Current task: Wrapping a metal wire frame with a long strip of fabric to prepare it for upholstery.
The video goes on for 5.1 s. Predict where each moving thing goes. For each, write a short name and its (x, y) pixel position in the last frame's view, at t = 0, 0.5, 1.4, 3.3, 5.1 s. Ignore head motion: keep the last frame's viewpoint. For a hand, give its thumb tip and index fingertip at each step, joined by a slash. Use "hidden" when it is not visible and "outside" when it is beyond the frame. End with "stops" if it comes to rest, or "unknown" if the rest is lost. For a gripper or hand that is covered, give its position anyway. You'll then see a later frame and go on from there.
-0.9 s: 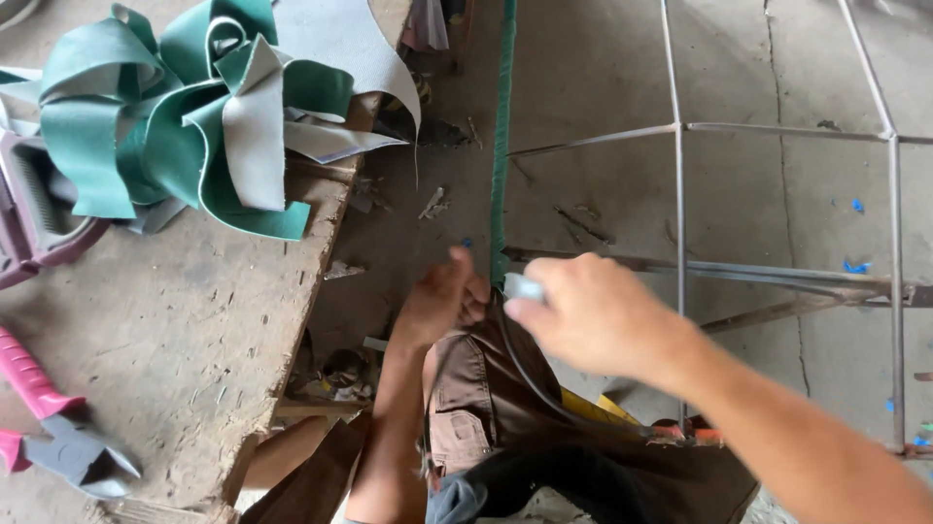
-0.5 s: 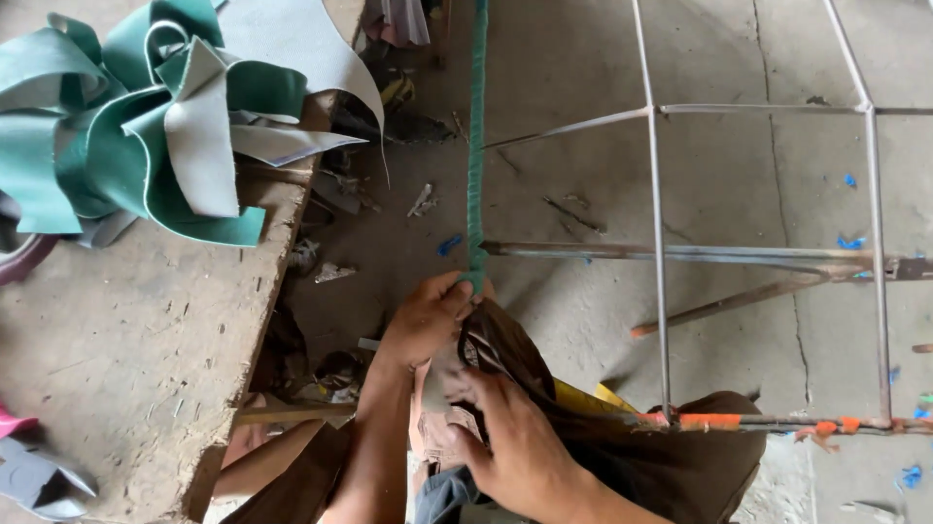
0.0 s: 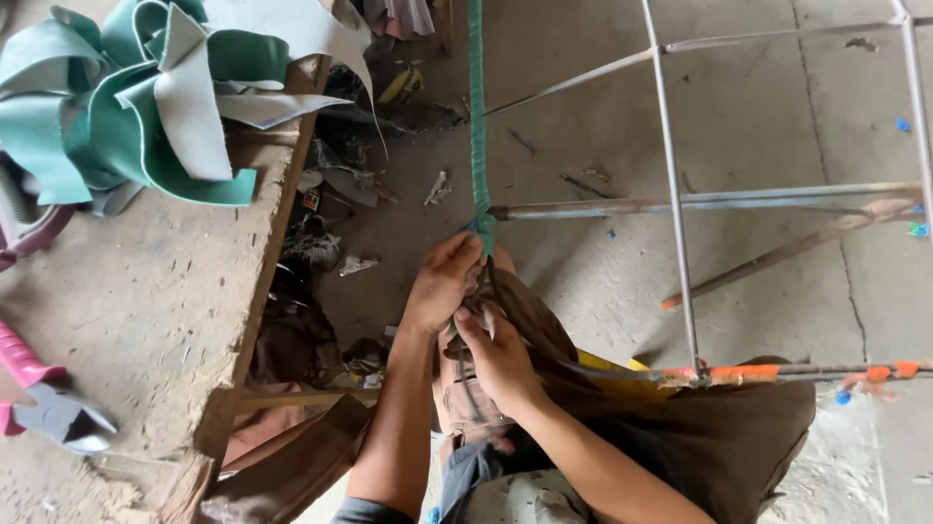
long green fabric strip with pale backing: (481, 245) (482, 264) (503, 257) (551, 271) (532, 261)
left hand: (480, 236)/(492, 254) (480, 224)/(487, 241) (495, 246)/(483, 282) (574, 305)/(588, 308) (530, 276)/(539, 254)
right hand: (458, 309)/(458, 295) (482, 322)/(484, 324) (518, 357)/(547, 374) (513, 347)/(522, 379) (505, 326)/(523, 367)

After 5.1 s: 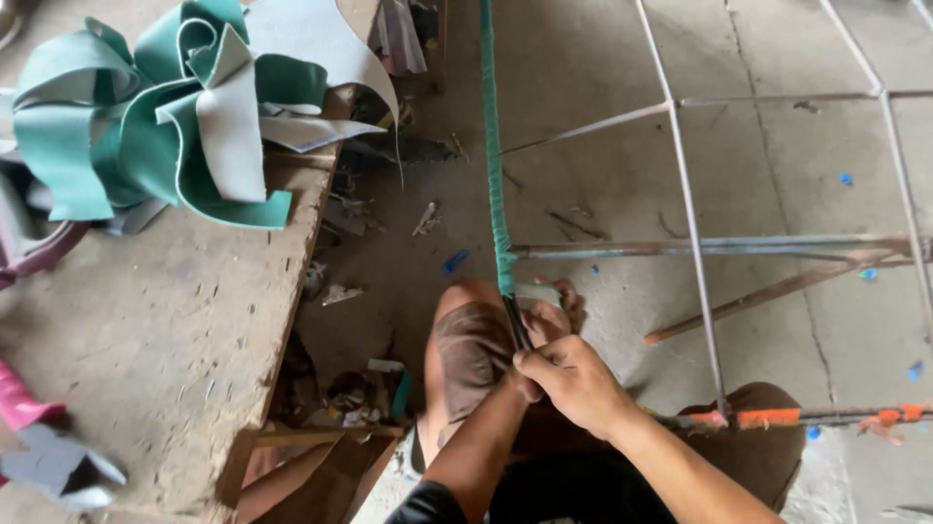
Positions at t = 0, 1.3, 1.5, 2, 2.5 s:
long green fabric strip with pale backing: (531, 293) (534, 292) (533, 277) (481, 331) (547, 305)
left hand: (529, 307)/(537, 285) (534, 275)/(530, 283) (509, 269)/(516, 283) (463, 328)/(460, 362) (605, 350)/(600, 360)
right hand: (516, 356)/(534, 398) (523, 369)/(534, 405) (522, 383)/(526, 399) (538, 387)/(544, 401) (534, 407)/(540, 428)

